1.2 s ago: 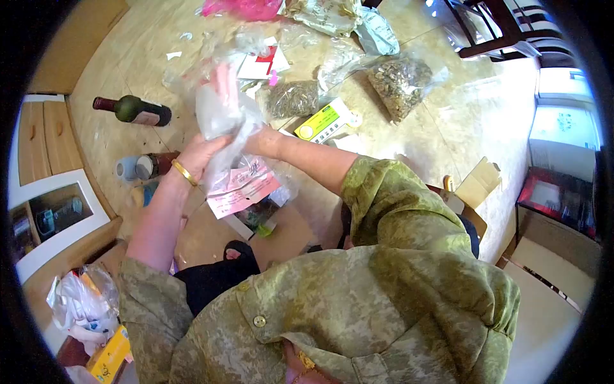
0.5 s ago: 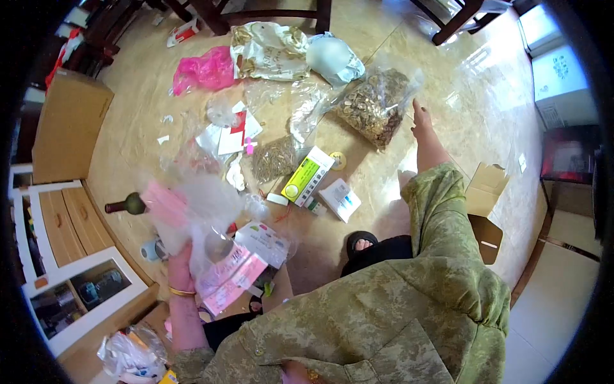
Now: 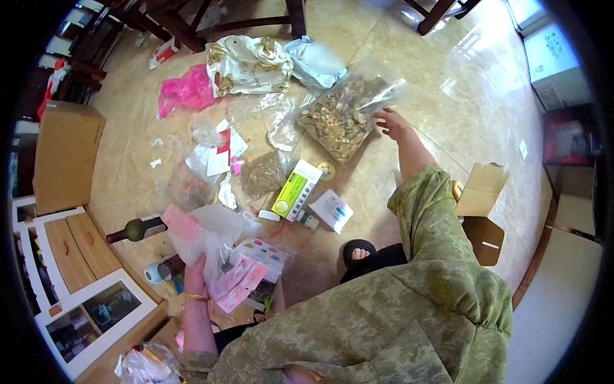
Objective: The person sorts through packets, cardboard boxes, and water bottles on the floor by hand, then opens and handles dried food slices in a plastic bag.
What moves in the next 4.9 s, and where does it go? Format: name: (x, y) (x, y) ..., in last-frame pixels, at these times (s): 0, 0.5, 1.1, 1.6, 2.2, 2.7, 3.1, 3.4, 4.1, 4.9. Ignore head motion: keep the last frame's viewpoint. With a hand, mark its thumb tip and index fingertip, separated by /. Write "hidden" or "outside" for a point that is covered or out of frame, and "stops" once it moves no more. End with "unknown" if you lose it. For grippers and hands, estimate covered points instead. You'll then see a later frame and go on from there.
translucent plastic bag with pink packets: (213, 246) (185, 224) (198, 205) stops
clear bag of dried slices: (345, 115) (315, 111) (281, 155) (284, 155) (255, 165) (228, 225) (220, 248) (223, 250) (221, 246) (217, 245)
handful of dried slices: hidden hidden hidden hidden hidden hidden (209, 222) (222, 232) (221, 232) (173, 367)
left hand: (204, 255)/(202, 243) (185, 245)/(181, 236) (253, 168)/(255, 172) (264, 172)/(272, 176) (238, 188)/(254, 171) (213, 252)/(217, 242) (210, 269)/(213, 264) (207, 271)/(211, 262) (206, 267)/(209, 259) (207, 269)/(208, 266)
right hand: (373, 115)/(379, 108) (334, 127)/(332, 124) (318, 167)/(317, 158) (316, 145)/(302, 138) (268, 179)/(259, 124) (232, 232)/(213, 206) (213, 235)/(203, 222) (220, 236)/(210, 229) (211, 214)/(205, 227) (185, 376)/(170, 369)

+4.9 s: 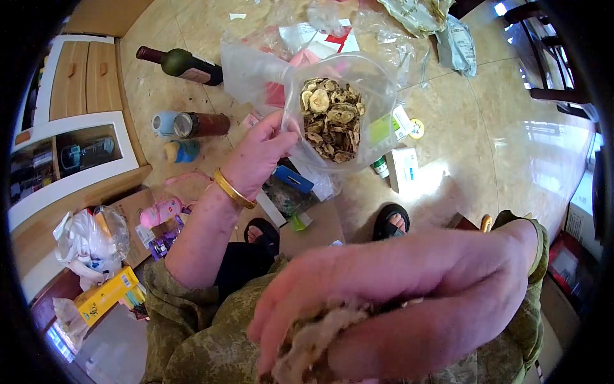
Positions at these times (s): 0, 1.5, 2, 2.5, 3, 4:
clear bag of dried slices: (334, 115) (341, 122) (347, 128) (355, 145) stops
handful of dried slices: (315, 341) (338, 105) hidden hidden hidden hidden
left hand: (297, 137)/(301, 133) (307, 142)/(307, 142) (310, 149)/(312, 148) (323, 158)/(325, 153) (317, 149)/(317, 147) (311, 143)/(312, 144)
right hand: (423, 366)/(300, 349) (345, 111)/(336, 94) (357, 147)/(339, 121) (354, 173)/(327, 136) (371, 143)/(352, 113) (369, 125)/(358, 105)

